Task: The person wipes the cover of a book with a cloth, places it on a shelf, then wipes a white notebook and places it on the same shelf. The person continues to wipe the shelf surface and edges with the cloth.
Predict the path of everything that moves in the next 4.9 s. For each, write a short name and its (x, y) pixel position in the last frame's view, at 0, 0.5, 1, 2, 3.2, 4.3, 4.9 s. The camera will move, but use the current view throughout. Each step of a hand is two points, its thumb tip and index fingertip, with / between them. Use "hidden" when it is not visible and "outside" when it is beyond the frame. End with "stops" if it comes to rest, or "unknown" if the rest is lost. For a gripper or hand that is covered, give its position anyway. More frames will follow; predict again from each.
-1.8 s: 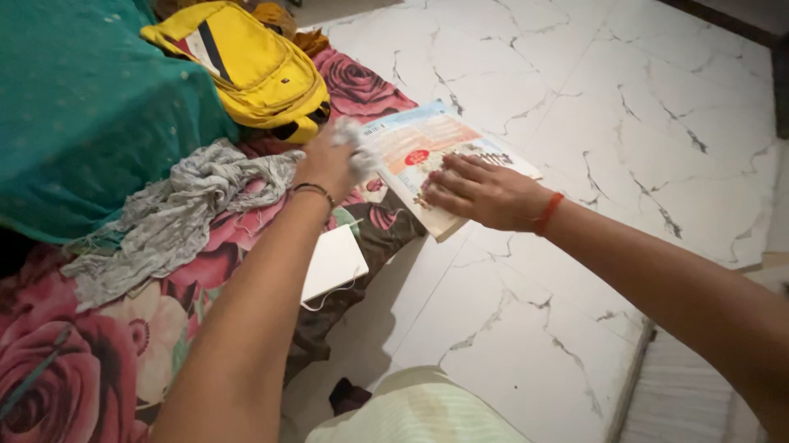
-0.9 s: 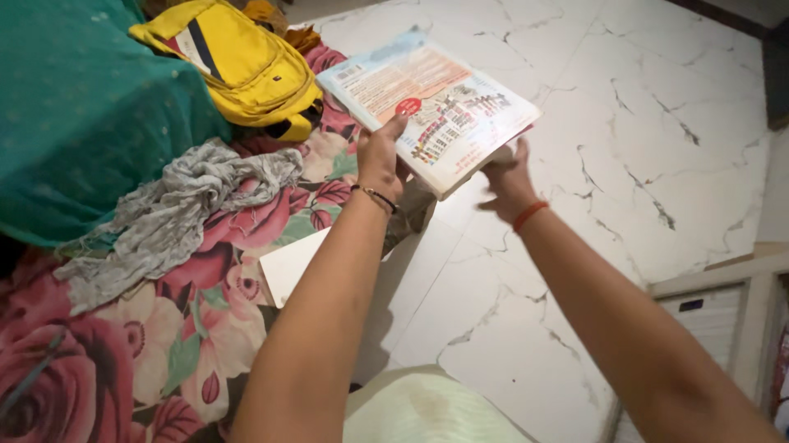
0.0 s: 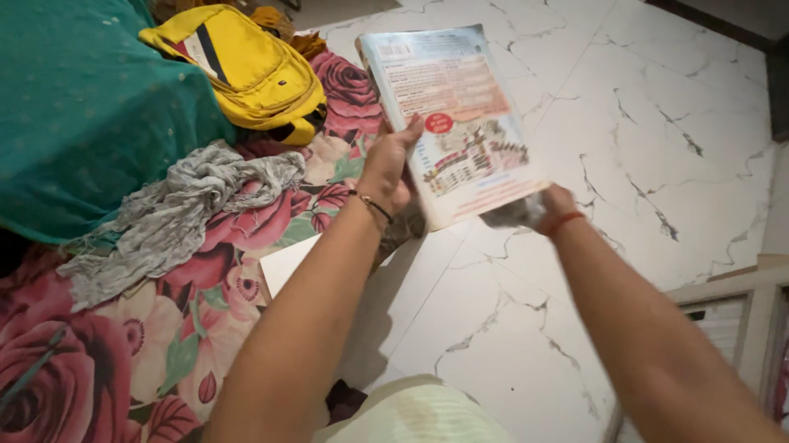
paperback book with blue and orange cover: (451, 126) (419, 131) (432, 191) (419, 220) (551, 221) (587, 152) (475, 59)
small grey wiping cloth: (515, 212) (430, 160) (446, 38) (419, 133) (683, 180) (619, 226) (491, 182)
left hand: (418, 120)/(414, 108) (395, 126)/(390, 118) (424, 167)/(419, 135) (422, 196)/(428, 159) (549, 196)/(547, 175) (571, 113)/(576, 114) (439, 30)/(441, 29)
right hand: (538, 171)/(521, 169) (446, 190)/(441, 169) (431, 96)/(420, 49) (413, 104)/(430, 118) (700, 144)/(680, 149) (624, 223)/(624, 221) (515, 184)/(503, 190)

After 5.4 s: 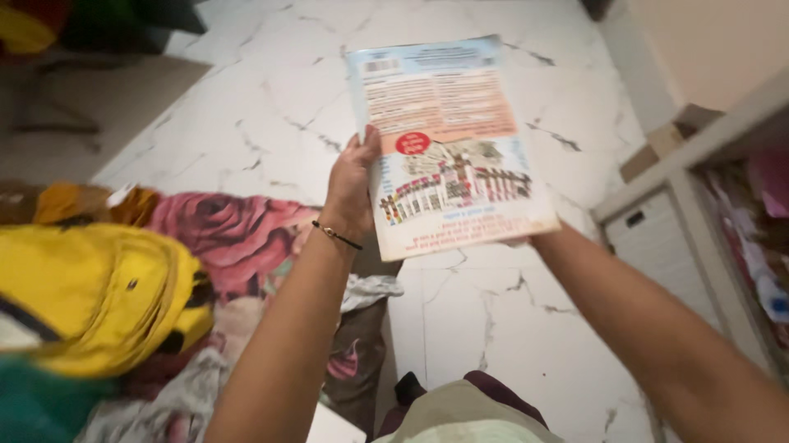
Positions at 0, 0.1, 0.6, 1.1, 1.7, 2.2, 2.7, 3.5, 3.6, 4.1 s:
paperback book with blue and orange cover: (449, 148) (497, 155) (599, 199) (724, 218) (763, 186) (759, 166) (747, 195) (760, 210) stops
left hand: (373, 129)/(385, 126) (418, 129)/(428, 128) (576, 164)/(568, 158) (701, 207)/(683, 209) (695, 166)/(679, 159) (677, 116)/(674, 115) (666, 160)/(670, 149) (638, 188)/(659, 193) (635, 188)/(659, 193) (664, 172)/(669, 172)
right hand: (490, 159)/(458, 168) (530, 165)/(489, 167) (645, 252)/(625, 247) (780, 265)/(745, 264) (786, 220)/outside (775, 191)/(786, 189) (747, 222)/(760, 220) (753, 232)/(762, 231) stops

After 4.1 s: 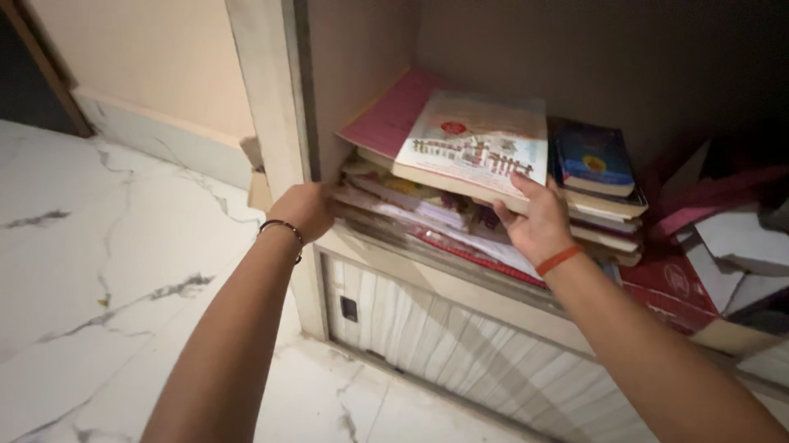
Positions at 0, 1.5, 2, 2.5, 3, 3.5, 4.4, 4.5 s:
paperback book with blue and orange cover: (476, 144) (423, 122) stops
left hand: (336, 206)/(343, 198) (340, 196)/(329, 189) (385, 247)/(385, 225) (383, 243)/(388, 233) (170, 114)/(178, 111) unknown
right hand: (516, 177)/(518, 165) (457, 213)/(471, 171) (507, 228)/(513, 211) (558, 238)/(551, 236) (421, 46)/(412, 54) unknown

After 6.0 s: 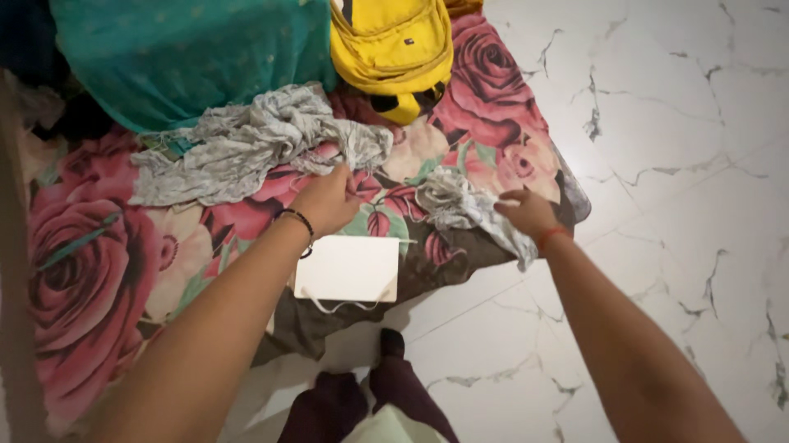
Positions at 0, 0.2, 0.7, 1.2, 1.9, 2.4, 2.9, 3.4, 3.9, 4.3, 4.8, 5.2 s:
small grey wiping cloth: (466, 209) (466, 209) (472, 205) (493, 229) (579, 270) (603, 299) outside (786, 403) outside outside outside outside
white notebook: (348, 268) (348, 268) (348, 268) (348, 268) (417, 235) (489, 251) (700, 442) (745, 411) outside (724, 406) outside outside
left hand: (356, 197)/(347, 186) (368, 200)/(355, 193) (379, 192)/(381, 184) (396, 196)/(394, 186) (405, 234)/(401, 202) (491, 241)/(478, 225) outside/(735, 355) (783, 365)/(723, 360) outside/(765, 390) (765, 383)/(725, 351) outside/(710, 403) outside
right hand: (497, 208)/(503, 198) (493, 220)/(499, 209) (478, 200)/(522, 164) (506, 250)/(506, 246) (599, 279)/(606, 264) (665, 335)/(672, 282) (761, 388)/outside outside/(773, 440) (781, 424)/outside outside outside outside

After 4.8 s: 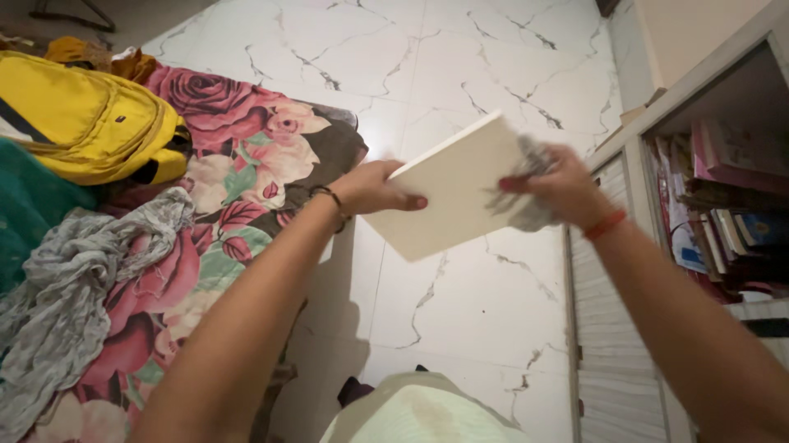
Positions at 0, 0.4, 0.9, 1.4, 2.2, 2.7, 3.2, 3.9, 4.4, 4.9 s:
small grey wiping cloth: (530, 185) (485, 125) (463, 122) (520, 134) (719, 67) (608, 160) (539, 34) (509, 40) (626, 60) (529, 39)
white notebook: (450, 187) (462, 226) (455, 192) (493, 200) (660, 154) (586, 83) (542, 32) (521, 23) (524, 46) (536, 43)
left hand: (428, 196)/(422, 176) (449, 181)/(449, 196) (442, 138)/(447, 171) (477, 140)/(479, 182) (662, 129)/(638, 144) (572, 73)/(558, 103) (511, 20)/(509, 53) (492, 14)/(492, 43) (493, 23)/(496, 50) (490, 13)/(493, 63)
right hand: (501, 177)/(494, 161) (470, 168)/(476, 131) (455, 161)/(460, 119) (505, 180)/(496, 132) (686, 81)/(702, 46) (619, 138)/(640, 117) (526, 60)/(526, 48) (514, 65)/(507, 54) (646, 45)/(640, 40) (520, 61)/(508, 37)

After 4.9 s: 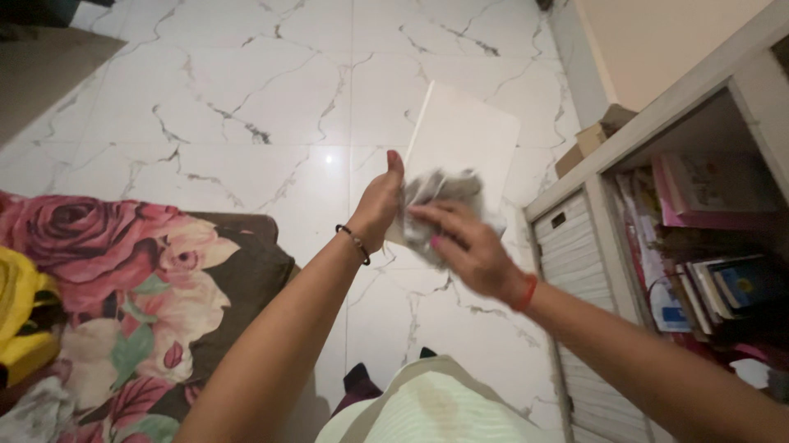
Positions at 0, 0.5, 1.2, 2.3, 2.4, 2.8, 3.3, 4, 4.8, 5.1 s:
small grey wiping cloth: (441, 207) (473, 132) (477, 148) (461, 187) (465, 154) (477, 83) (472, 206) (394, 101) (455, 181) (381, 133)
white notebook: (459, 160) (458, 173) (483, 125) (430, 136) (437, 130) (449, 167) (397, 147) (438, 201) (447, 219) (413, 177)
left hand: (394, 149)/(415, 184) (402, 127)/(426, 176) (476, 167)/(438, 166) (390, 107)/(398, 116) (390, 105)/(406, 114) (422, 129)/(419, 145) (370, 121)/(362, 128) (424, 177)/(422, 154) (429, 234)/(446, 212) (396, 199)/(403, 175)
right hand: (435, 236)/(415, 207) (464, 147)/(463, 103) (486, 135)/(464, 135) (432, 227)/(430, 177) (430, 196)/(431, 143) (468, 88)/(475, 74) (468, 217)/(470, 225) (414, 145)/(401, 109) (440, 160)/(433, 169) (492, 119)/(489, 125)

